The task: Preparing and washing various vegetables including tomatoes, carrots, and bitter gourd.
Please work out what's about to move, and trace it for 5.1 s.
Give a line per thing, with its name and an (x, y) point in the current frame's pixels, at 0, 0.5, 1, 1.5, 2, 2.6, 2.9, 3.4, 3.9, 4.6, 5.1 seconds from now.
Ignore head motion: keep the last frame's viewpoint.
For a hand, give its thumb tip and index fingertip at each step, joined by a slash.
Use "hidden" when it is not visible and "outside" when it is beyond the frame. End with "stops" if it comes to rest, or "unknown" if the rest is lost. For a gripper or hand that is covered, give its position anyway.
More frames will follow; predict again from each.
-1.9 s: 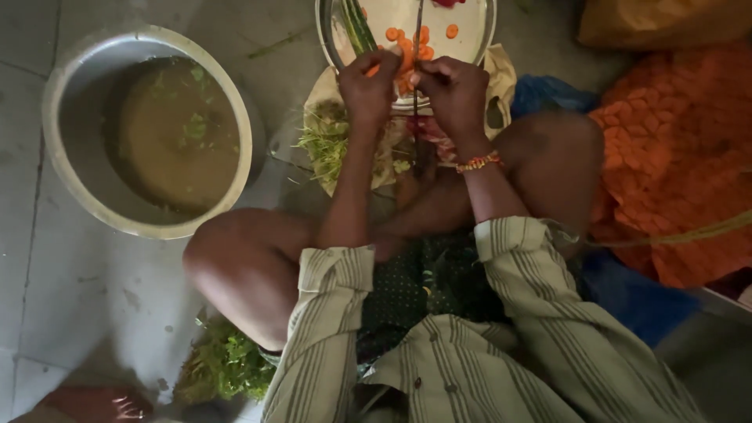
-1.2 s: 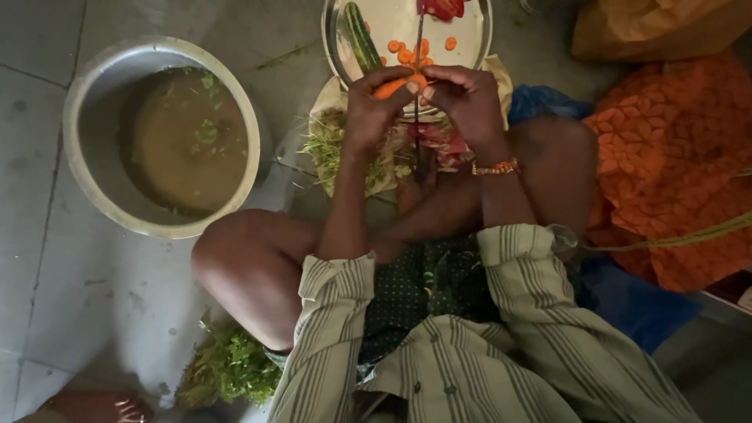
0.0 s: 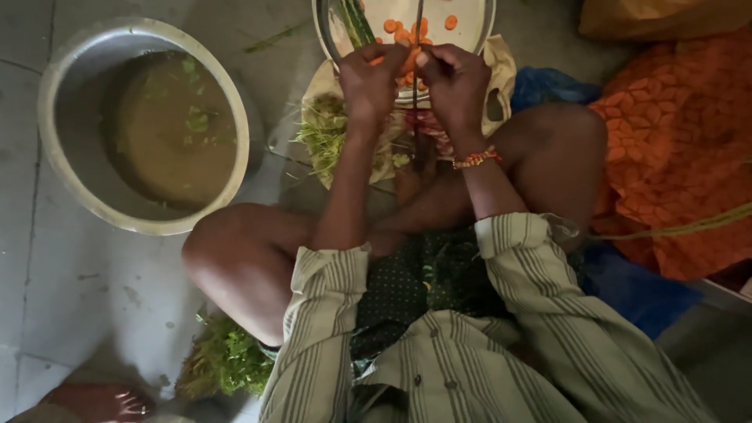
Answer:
orange carrot: (395, 58) (396, 54) (366, 50) (370, 57) (397, 66) (390, 53) (392, 55) (388, 54) (385, 55) (386, 58) (372, 48)
left hand: (403, 45)/(399, 48) (397, 42)/(394, 41) (383, 43)/(380, 28) (393, 48)/(388, 36) (415, 73)/(412, 50) (413, 44)/(409, 34) (412, 52)/(405, 37) (410, 47)/(404, 34) (402, 44)/(401, 35) (403, 47)/(397, 40) (386, 42)/(381, 36)
right hand: (419, 55)/(425, 49) (414, 46)/(423, 39) (450, 36)/(448, 21) (441, 52)/(439, 27) (426, 67)/(427, 45) (423, 44)/(421, 43) (418, 49)/(423, 39) (418, 45)/(422, 35) (418, 44)/(422, 31) (420, 48)/(422, 35) (421, 43)/(424, 28)

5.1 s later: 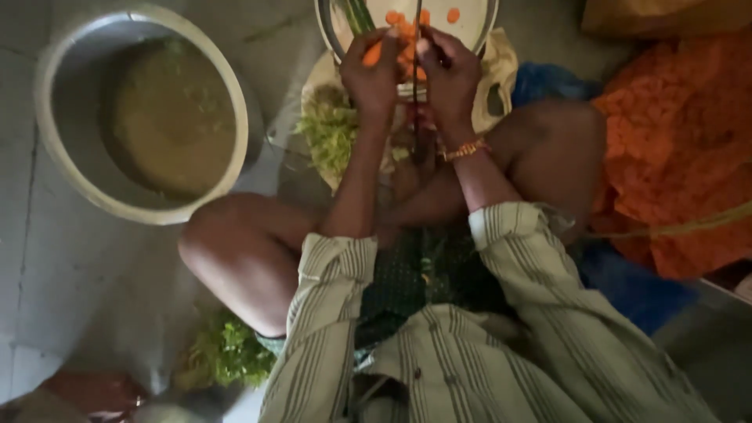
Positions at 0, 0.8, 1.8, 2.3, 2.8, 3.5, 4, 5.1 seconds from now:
orange carrot: (375, 53) (397, 71) (394, 66) (382, 61) (379, 59) (372, 63) (387, 59) (395, 55)
left hand: (388, 47)/(383, 41) (413, 79)/(409, 53) (412, 70)/(410, 56) (391, 66)/(402, 51) (396, 49)/(400, 45) (386, 48)/(383, 45) (399, 67)/(391, 42) (407, 62)/(405, 37)
right hand: (422, 48)/(426, 34) (425, 72)/(427, 49) (420, 68)/(425, 52) (418, 59)/(424, 57) (416, 53)/(422, 59) (410, 52)/(414, 47) (432, 52)/(428, 37) (411, 58)/(417, 46)

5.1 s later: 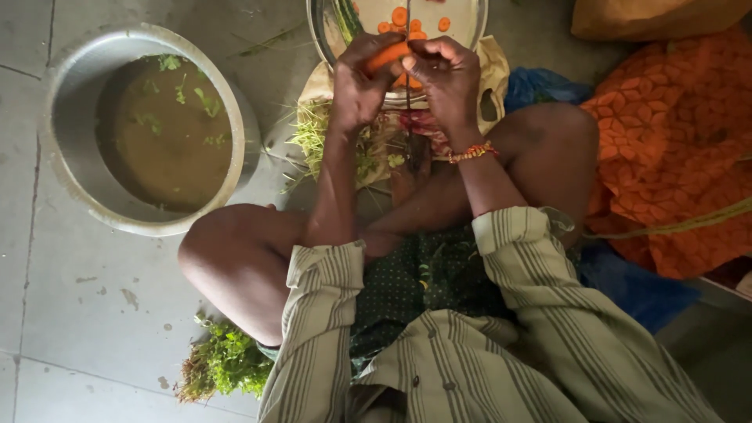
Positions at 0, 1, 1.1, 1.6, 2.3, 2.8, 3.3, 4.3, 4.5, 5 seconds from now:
orange carrot: (389, 55) (371, 61) (382, 66) (389, 71) (388, 59) (381, 51) (355, 57) (383, 63) (384, 56) (380, 57)
left hand: (401, 62)/(398, 38) (390, 67)/(382, 45) (398, 72)/(389, 51) (404, 74)/(403, 57) (404, 61)/(400, 47) (393, 47)/(384, 31) (373, 49)/(368, 37) (398, 49)/(398, 49) (393, 59)/(399, 43) (391, 36)/(393, 39)
right hand: (404, 57)/(410, 46) (436, 43)/(435, 28) (424, 62)/(423, 40) (410, 79)/(415, 54) (405, 63)/(413, 51) (404, 47)/(410, 36) (430, 43)/(427, 28) (413, 48)/(412, 45) (412, 50)/(413, 46) (411, 40)/(421, 51)

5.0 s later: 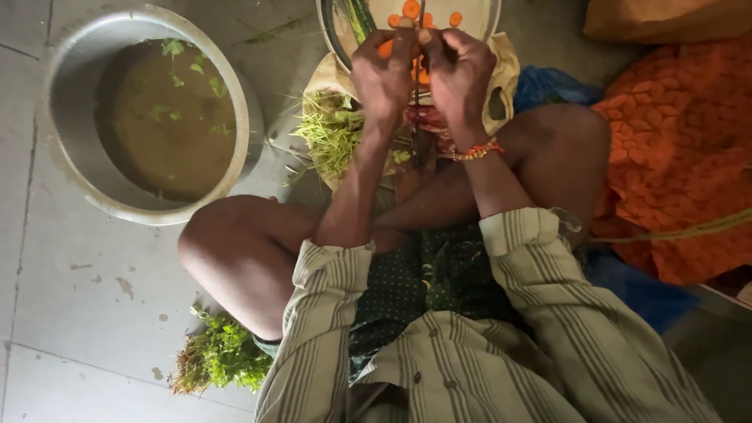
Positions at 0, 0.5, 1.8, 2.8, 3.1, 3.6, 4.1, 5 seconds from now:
orange carrot: (390, 48) (382, 46) (400, 54) (382, 31) (386, 44) (402, 49) stops
left hand: (403, 27)/(404, 31) (396, 21)/(393, 27) (417, 53)/(411, 38) (393, 22)/(384, 11) (404, 42)/(399, 24) (415, 43)/(412, 33) (411, 36)/(414, 42) (410, 31)/(408, 33)
right hand: (422, 32)/(431, 44) (421, 28)/(427, 38) (426, 64)/(427, 37) (429, 31)/(431, 24) (435, 34)/(439, 12) (423, 54)/(427, 26) (426, 49)/(424, 33) (430, 41)/(425, 34)

